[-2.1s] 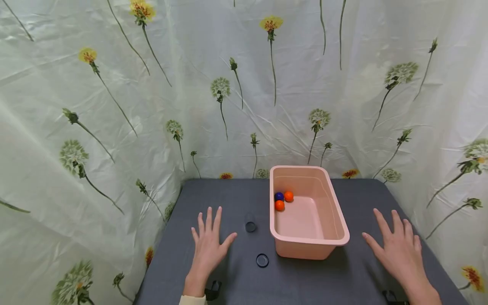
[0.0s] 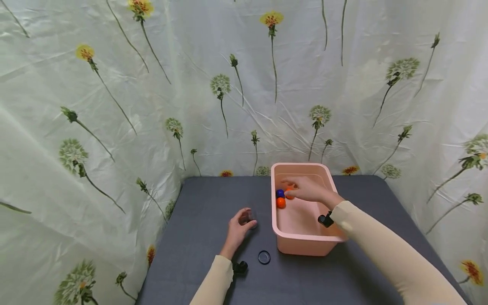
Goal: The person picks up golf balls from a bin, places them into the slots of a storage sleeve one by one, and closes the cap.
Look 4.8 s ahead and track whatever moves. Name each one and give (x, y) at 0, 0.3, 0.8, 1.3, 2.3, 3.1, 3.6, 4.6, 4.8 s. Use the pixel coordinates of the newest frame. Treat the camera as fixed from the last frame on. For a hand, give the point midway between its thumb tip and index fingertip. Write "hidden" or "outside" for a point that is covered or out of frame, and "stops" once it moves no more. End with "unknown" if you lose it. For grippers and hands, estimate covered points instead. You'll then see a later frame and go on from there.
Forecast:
orange golf ball: (281, 203) (281, 203) (281, 203) (281, 203) (285, 213) (287, 202) (287, 194) (273, 196) (270, 197)
right hand: (282, 188) (281, 194) (279, 199) (280, 204) (283, 215) (283, 204) (284, 197) (269, 199) (267, 199)

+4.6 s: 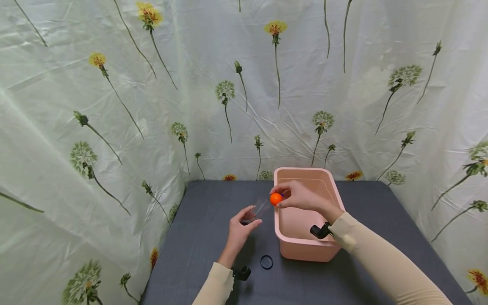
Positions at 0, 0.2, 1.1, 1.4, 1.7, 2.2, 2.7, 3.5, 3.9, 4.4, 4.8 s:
orange golf ball: (276, 199) (273, 200) (272, 201) (269, 204) (247, 221) (245, 221) (242, 220) (240, 220) (243, 220) stops
orange golf ball: (291, 197) (291, 197) (291, 197) (291, 197) (291, 197) (291, 197) (291, 197) (292, 199) (296, 206) (297, 206) (296, 201)
right hand: (272, 202) (270, 203) (268, 204) (268, 204) (271, 198) (278, 188) (284, 190) (291, 201) (294, 208) (296, 209) (294, 204)

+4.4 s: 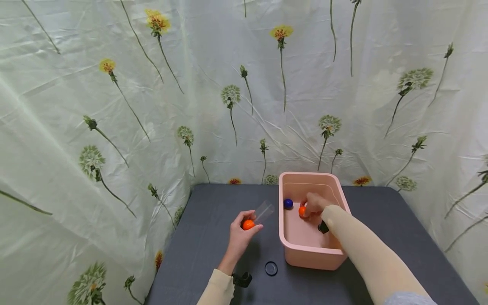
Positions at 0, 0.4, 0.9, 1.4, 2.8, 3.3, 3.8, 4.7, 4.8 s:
orange golf ball: (303, 211) (301, 206) (299, 208) (296, 205) (285, 208) (283, 209) (282, 210) (265, 223) (265, 223)
right hand: (302, 214) (300, 209) (296, 212) (293, 209) (281, 212) stops

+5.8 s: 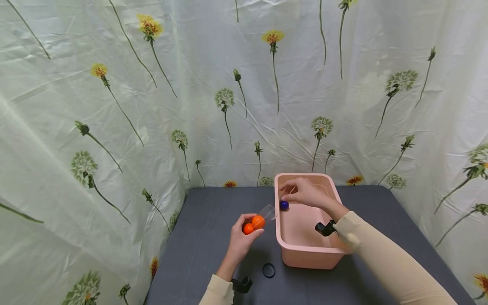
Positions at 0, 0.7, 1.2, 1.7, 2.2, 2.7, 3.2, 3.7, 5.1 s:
blue golf ball: (284, 205) (284, 205) (284, 205) (285, 213) (284, 220) (287, 215) (290, 211) (292, 210) (280, 210)
right hand: (279, 196) (280, 199) (284, 206) (285, 213) (283, 223) (287, 220) (290, 216) (290, 214) (277, 214)

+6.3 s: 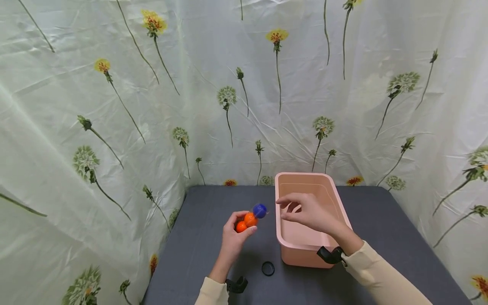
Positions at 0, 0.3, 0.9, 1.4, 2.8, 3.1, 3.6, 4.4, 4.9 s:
clear plastic sleeve with black base: (252, 219) (247, 219) (240, 223) (236, 224) (237, 227) (238, 228) (240, 229) (245, 233) (251, 237)
orange golf ball: (241, 226) (238, 228) (231, 232) (227, 234) (228, 237) (229, 237) (231, 238) (236, 241) (241, 244)
orange golf ball: (250, 219) (247, 220) (240, 224) (235, 225) (236, 229) (237, 230) (239, 230) (244, 235) (250, 238)
blue golf ball: (259, 211) (256, 212) (247, 214) (241, 214) (243, 219) (244, 220) (247, 221) (253, 225) (260, 230)
round black cap: (268, 269) (268, 269) (268, 269) (268, 269) (268, 278) (268, 278) (263, 276) (273, 246) (275, 237)
left hand: (250, 222) (247, 223) (239, 226) (234, 227) (236, 230) (236, 231) (239, 231) (244, 236) (250, 240)
right hand: (277, 212) (276, 221) (266, 265) (261, 275) (262, 283) (261, 283) (257, 281) (266, 249) (268, 240)

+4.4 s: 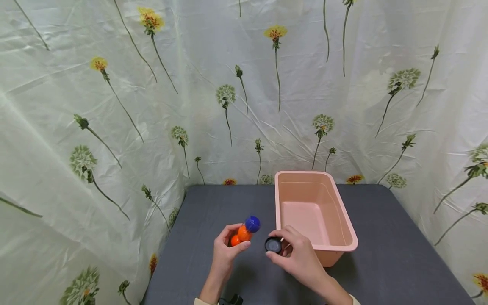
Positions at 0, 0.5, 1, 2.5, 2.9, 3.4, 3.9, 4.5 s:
clear plastic sleeve with black base: (245, 232) (251, 236) (255, 238) (261, 243) (259, 243) (260, 242) (256, 235) (248, 237)
orange golf ball: (236, 241) (240, 244) (244, 245) (249, 248) (247, 249) (249, 248) stops
orange golf ball: (244, 234) (250, 238) (255, 239) (260, 244) (258, 244) (260, 243) (255, 236) (248, 240)
blue golf ball: (252, 225) (259, 229) (265, 232) (271, 238) (269, 238) (269, 236) (259, 229) (247, 233)
round black cap: (273, 246) (275, 237) (279, 230) (279, 235) (277, 236) (277, 232) (262, 223) (246, 227)
left hand: (244, 235) (250, 239) (254, 241) (261, 246) (260, 247) (260, 244) (258, 236) (250, 239)
right hand: (265, 249) (268, 239) (270, 232) (268, 241) (265, 241) (265, 237) (263, 230) (292, 232)

